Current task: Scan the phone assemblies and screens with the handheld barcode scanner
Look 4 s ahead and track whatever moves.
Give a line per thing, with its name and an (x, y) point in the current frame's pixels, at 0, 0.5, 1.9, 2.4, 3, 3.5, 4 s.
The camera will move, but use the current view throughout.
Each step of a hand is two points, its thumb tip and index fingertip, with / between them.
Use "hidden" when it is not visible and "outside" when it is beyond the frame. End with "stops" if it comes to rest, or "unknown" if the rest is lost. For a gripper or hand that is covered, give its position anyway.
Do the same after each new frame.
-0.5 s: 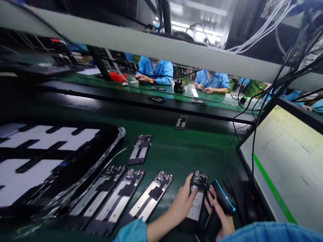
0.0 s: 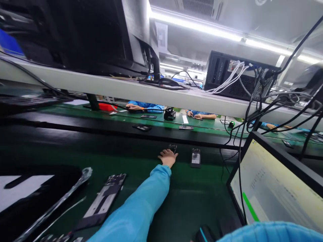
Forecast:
black phone assembly: (172, 150) (175, 176) (189, 225) outside (186, 230) (187, 231) (190, 215)
left hand: (183, 149)/(175, 148) (170, 169)/(174, 173) (180, 227)/(179, 220) (173, 221)/(178, 201) (170, 219)/(172, 206) (160, 213)/(170, 208) (158, 218)/(166, 214)

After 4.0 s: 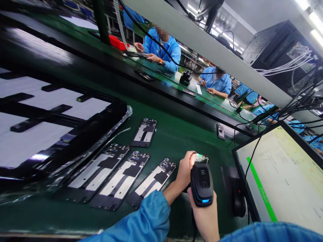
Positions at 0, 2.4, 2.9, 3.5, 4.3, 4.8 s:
black handheld barcode scanner: (202, 184) hidden hidden (222, 188) (221, 179) (223, 180)
black phone assembly: (199, 161) (199, 168) (200, 170) (194, 180) stops
left hand: (194, 155)/(197, 155) (196, 162)/(196, 159) (196, 162)/(196, 158) (202, 159)/(202, 159) (201, 180)/(200, 167) (201, 180)/(201, 167)

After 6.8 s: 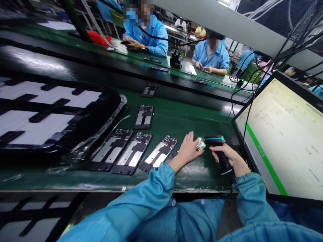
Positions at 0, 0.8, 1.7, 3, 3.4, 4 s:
black handheld barcode scanner: (217, 145) (218, 144) (208, 138) hidden (206, 145) (204, 148)
black phone assembly: (194, 148) (196, 148) (184, 148) (195, 150) stops
right hand: (210, 148)/(213, 151) (211, 147)/(211, 148) (202, 144)/(205, 145) unknown

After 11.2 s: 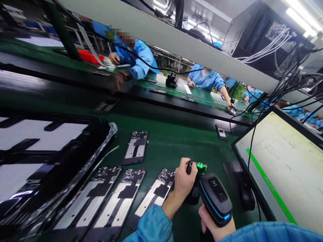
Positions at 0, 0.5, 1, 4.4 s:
black handheld barcode scanner: hidden (219, 201) (197, 207) (210, 182)
black phone assembly: (196, 178) (197, 178) (199, 172) (200, 201)

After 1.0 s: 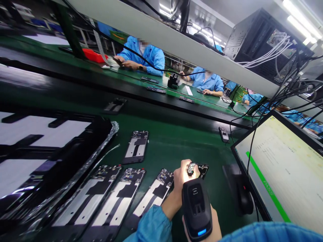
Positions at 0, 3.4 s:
black handheld barcode scanner: (196, 208) (209, 184)
black phone assembly: (198, 173) (199, 203)
right hand: (189, 207)/(190, 195) (204, 192)/(202, 187)

